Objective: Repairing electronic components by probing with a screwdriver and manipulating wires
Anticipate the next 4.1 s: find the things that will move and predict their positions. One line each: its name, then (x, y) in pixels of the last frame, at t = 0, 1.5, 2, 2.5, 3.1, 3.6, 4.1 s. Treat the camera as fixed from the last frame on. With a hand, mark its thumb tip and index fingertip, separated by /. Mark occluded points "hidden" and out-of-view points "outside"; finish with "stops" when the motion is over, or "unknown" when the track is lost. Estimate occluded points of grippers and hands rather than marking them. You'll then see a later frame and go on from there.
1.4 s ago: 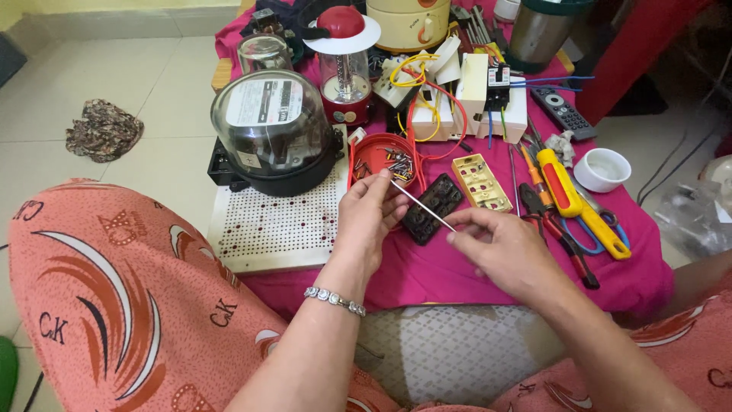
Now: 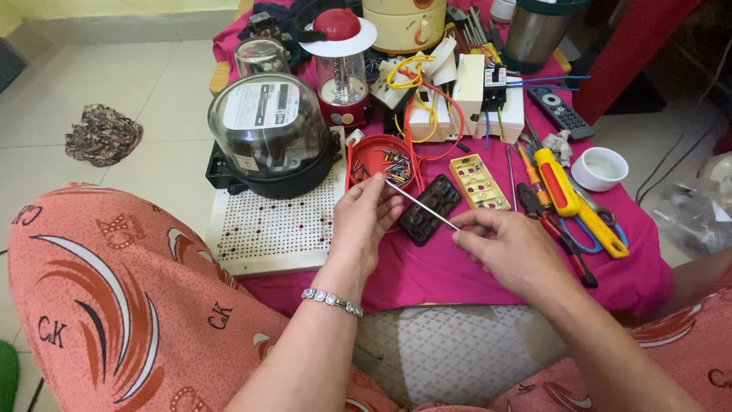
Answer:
red-handled screwdriver: (453, 227) (459, 220) (459, 213) (453, 221) (455, 222) (462, 222) (464, 228)
black rectangular socket block: (431, 209) (435, 204) (404, 168) (389, 162) stops
left hand: (381, 174)/(382, 179) (429, 228)/(417, 208) (406, 194)/(392, 178) (389, 176)/(372, 168) (392, 181)/(374, 165) (390, 188)/(382, 162) (391, 189)/(382, 162)
right hand: (461, 242)/(455, 232) (466, 234)/(459, 225) (466, 227)/(461, 215) (461, 237)/(456, 224) (464, 238)/(461, 226) (476, 236)/(467, 226) (464, 247)/(463, 228)

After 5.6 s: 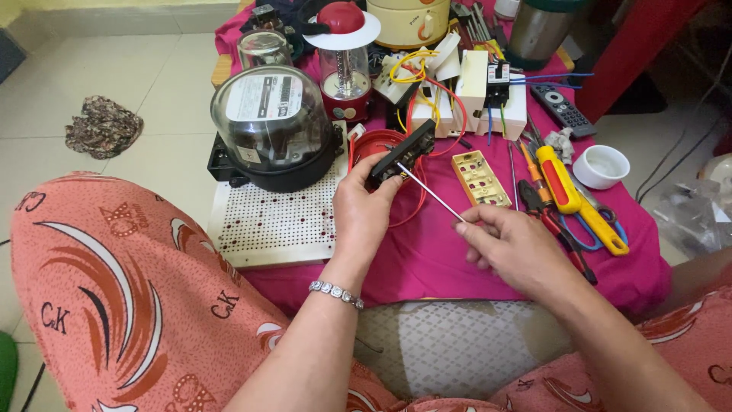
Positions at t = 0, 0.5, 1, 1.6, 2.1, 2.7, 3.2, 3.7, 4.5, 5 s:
red-handled screwdriver: (461, 219) (476, 199) (469, 233) (473, 224) (450, 220) (455, 220) (452, 219) (458, 225) (458, 210) (462, 216)
black rectangular socket block: (403, 154) (387, 144) (386, 144) (384, 144) (385, 137) (395, 140) (396, 142) (395, 141) (394, 161) (402, 163)
left hand: (399, 183)/(390, 157) (384, 166)/(368, 148) (375, 158)/(369, 154) (380, 155)/(365, 144) (379, 161)/(365, 133) (388, 166)/(378, 134) (391, 168)/(380, 138) (388, 167)/(376, 138) (369, 157)/(372, 157) (364, 156)/(380, 162)
right hand: (467, 230)/(457, 227) (483, 210)/(472, 207) (472, 250)/(466, 220) (477, 235)/(467, 213) (460, 227)/(454, 221) (464, 231)/(458, 232) (460, 230)/(452, 228) (459, 239)/(461, 223) (463, 214)/(465, 199) (465, 220)/(461, 198)

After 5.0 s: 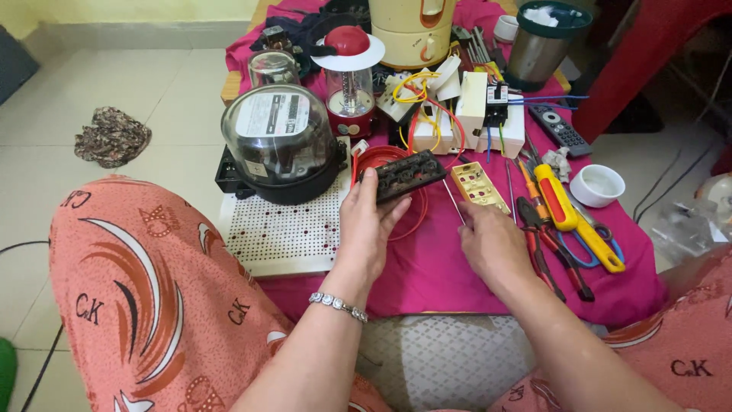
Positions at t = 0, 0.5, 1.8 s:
black rectangular socket block: (404, 176) (396, 174) (435, 199)
left hand: (368, 169)/(383, 175) (355, 164)/(371, 172) (406, 191)/(412, 194)
right hand: (464, 232)/(460, 210) (463, 245)/(457, 223) (448, 200)/(445, 192)

